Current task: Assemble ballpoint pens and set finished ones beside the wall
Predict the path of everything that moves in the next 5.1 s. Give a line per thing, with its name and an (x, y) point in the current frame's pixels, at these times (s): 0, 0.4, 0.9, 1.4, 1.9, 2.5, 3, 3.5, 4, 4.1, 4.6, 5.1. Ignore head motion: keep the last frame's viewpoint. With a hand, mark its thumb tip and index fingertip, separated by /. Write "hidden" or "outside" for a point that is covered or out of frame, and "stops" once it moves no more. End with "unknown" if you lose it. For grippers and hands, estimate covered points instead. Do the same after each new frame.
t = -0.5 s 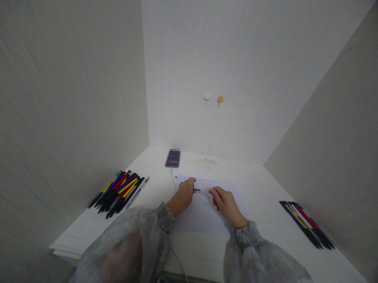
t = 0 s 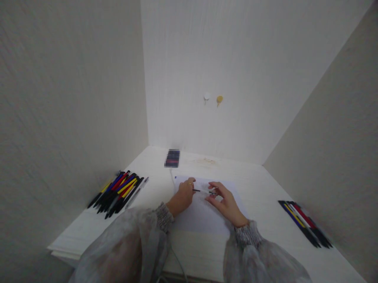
clear ballpoint pen: (203, 191) (203, 192) (203, 191) (204, 192) (206, 190) (241, 193) (242, 194) (244, 193) (235, 191) (235, 186) (223, 189) (220, 190)
left hand: (194, 191)/(196, 182) (194, 191)/(196, 183) (195, 194)/(197, 181) (196, 194)/(197, 182) (200, 198)/(201, 182) (196, 188)/(197, 181) (192, 188)/(193, 190) (194, 192)/(194, 192) (195, 195)/(195, 192) stops
right hand: (210, 196)/(209, 186) (209, 196)/(209, 185) (210, 194)/(209, 184) (208, 197)/(210, 182) (209, 190)/(208, 190) (258, 180)/(249, 183) (256, 184)/(252, 183) (258, 182)/(252, 183) (250, 178)/(249, 189) (247, 177)/(237, 183) (219, 187)/(216, 186) (212, 189)/(212, 193)

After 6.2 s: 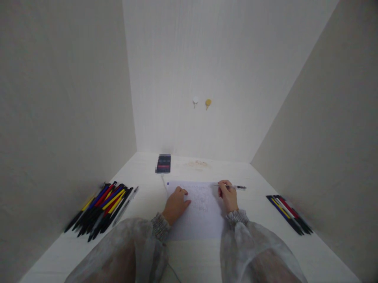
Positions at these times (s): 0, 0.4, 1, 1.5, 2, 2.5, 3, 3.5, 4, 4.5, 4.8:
clear ballpoint pen: (230, 186) (228, 181) (236, 184) (230, 183) (268, 198) (275, 204) (277, 209) (279, 214) stops
clear pen front barrel: (120, 214) (120, 214) (120, 214) (120, 214) (120, 214) (120, 214) (120, 214) (120, 214) (120, 214) (149, 197) (164, 188)
clear pen rear barrel with clip: (133, 193) (133, 193) (133, 193) (133, 193) (133, 193) (133, 193) (133, 193) (133, 193) (133, 193) (158, 186) (171, 181)
left hand: (189, 200)/(188, 195) (190, 199)/(189, 195) (190, 199)/(189, 195) (190, 199)/(189, 195) (191, 199)/(189, 194) (192, 199)/(189, 194) (191, 198)/(189, 194) (189, 198)/(189, 194) (169, 186)/(168, 186) (137, 191)/(135, 194) (170, 188)/(167, 187)
right hand: (219, 184)/(219, 187) (222, 182)/(221, 185) (251, 179)/(240, 190) (230, 178)/(223, 183) (274, 205)/(270, 201) (278, 208)/(273, 207) (282, 207)/(277, 206) (219, 179)/(217, 178) (204, 188)/(202, 188) (206, 188)/(204, 188) (202, 189)/(198, 189)

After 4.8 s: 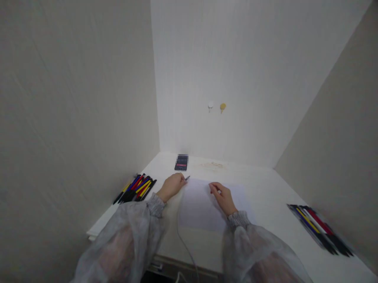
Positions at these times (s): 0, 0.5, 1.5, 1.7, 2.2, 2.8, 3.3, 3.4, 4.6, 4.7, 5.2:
clear pen front barrel: (181, 183) (200, 183) (200, 183) (199, 182) (200, 178) (199, 180) (197, 179) (196, 179) (193, 180) (194, 180) (197, 182)
clear pen rear barrel with clip: (187, 178) (215, 183) (214, 184) (214, 183) (215, 182) (214, 185) (212, 189) (214, 191) (234, 193) (233, 194) (230, 192)
left hand: (185, 182)/(183, 182) (204, 190)/(200, 178) (194, 181)/(195, 182) (194, 179)/(195, 182) (193, 174)/(194, 175) (192, 174)/(193, 177) (191, 174)/(192, 177) (190, 174)/(190, 177) (191, 175)/(190, 178) (191, 175)/(191, 178) (195, 177)/(194, 180)
right hand: (212, 186)/(209, 186) (221, 179)/(218, 184) (218, 180)/(216, 184) (218, 182)/(216, 184) (216, 182)/(218, 179) (217, 181)/(215, 182) (214, 185)/(213, 189) (214, 188)/(215, 189) (238, 193)/(235, 193) (237, 196)/(235, 195) (207, 191)/(206, 194)

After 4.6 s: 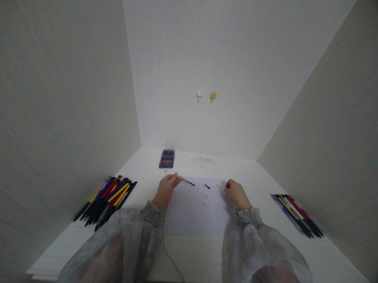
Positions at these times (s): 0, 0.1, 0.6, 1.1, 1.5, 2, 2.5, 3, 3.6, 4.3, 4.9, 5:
black ink refill: (191, 183) (191, 184) (193, 188) (203, 194) (199, 195) (205, 197) (196, 203) stops
small black pen plunger: (207, 186) (207, 186) (207, 186) (207, 186) (207, 186) (207, 186) (207, 187) (207, 193) (206, 201) (213, 196) stops
left hand: (179, 174)/(178, 178) (179, 174)/(179, 178) (183, 176)/(182, 180) (183, 179)/(180, 179) (187, 190)/(189, 184) (187, 193)/(190, 194) (189, 194)/(194, 195) (196, 202)/(197, 203) (190, 198)/(188, 197) (188, 199)/(187, 201) (189, 198)/(187, 200) (189, 197)/(187, 198)
right hand: (228, 190)/(226, 189) (228, 192)/(225, 192) (198, 192)/(196, 194) (205, 197)/(208, 205) (202, 198)/(206, 206) (208, 201)/(212, 208) (208, 186)/(208, 186) (207, 195)/(205, 194) (211, 204)/(209, 202) (216, 199)/(217, 200) (204, 205)/(204, 205) (205, 202)/(206, 203)

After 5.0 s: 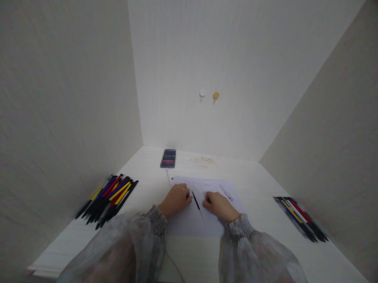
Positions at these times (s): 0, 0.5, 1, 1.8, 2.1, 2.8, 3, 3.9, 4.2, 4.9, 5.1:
left hand: (191, 197)/(188, 199) (180, 188)/(174, 189) (181, 194)/(177, 196) (174, 172)/(169, 181) (169, 168)/(166, 177) (182, 179)/(177, 182) (194, 198)/(186, 195) (191, 199)/(191, 200) (187, 181)/(187, 181) (189, 180)/(189, 175) (190, 181)/(191, 176)
right hand: (206, 203)/(207, 204) (224, 190)/(228, 190) (229, 201)/(231, 200) (246, 173)/(244, 179) unknown

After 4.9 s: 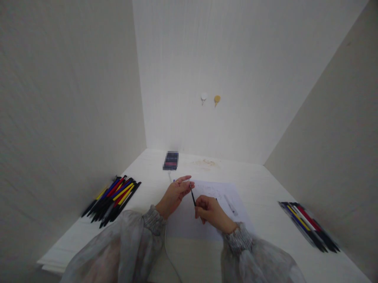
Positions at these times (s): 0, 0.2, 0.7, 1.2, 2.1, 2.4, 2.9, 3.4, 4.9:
clear pen front barrel: (185, 182) (186, 182) (190, 185) (189, 184) (183, 176) (184, 177) (186, 178) (190, 182) (187, 190)
black ink refill: (194, 200) (194, 200) (195, 197) (198, 192) (196, 194) (192, 196) (194, 195) (199, 191) (188, 191)
left hand: (189, 182)/(190, 177) (190, 183)/(191, 178) (195, 190)/(196, 184) (193, 185)/(193, 183) (182, 174)/(185, 176) (182, 175)/(186, 176) (185, 176)/(188, 177) (193, 184)/(193, 187) (198, 194)/(196, 195)
right hand: (195, 209)/(196, 209) (196, 208)/(197, 208) (194, 205)/(192, 206) (197, 200)/(195, 202) (196, 202)/(195, 204) (194, 205)/(192, 207) (196, 202)/(194, 205) (202, 194)/(199, 192) (219, 199)/(221, 200)

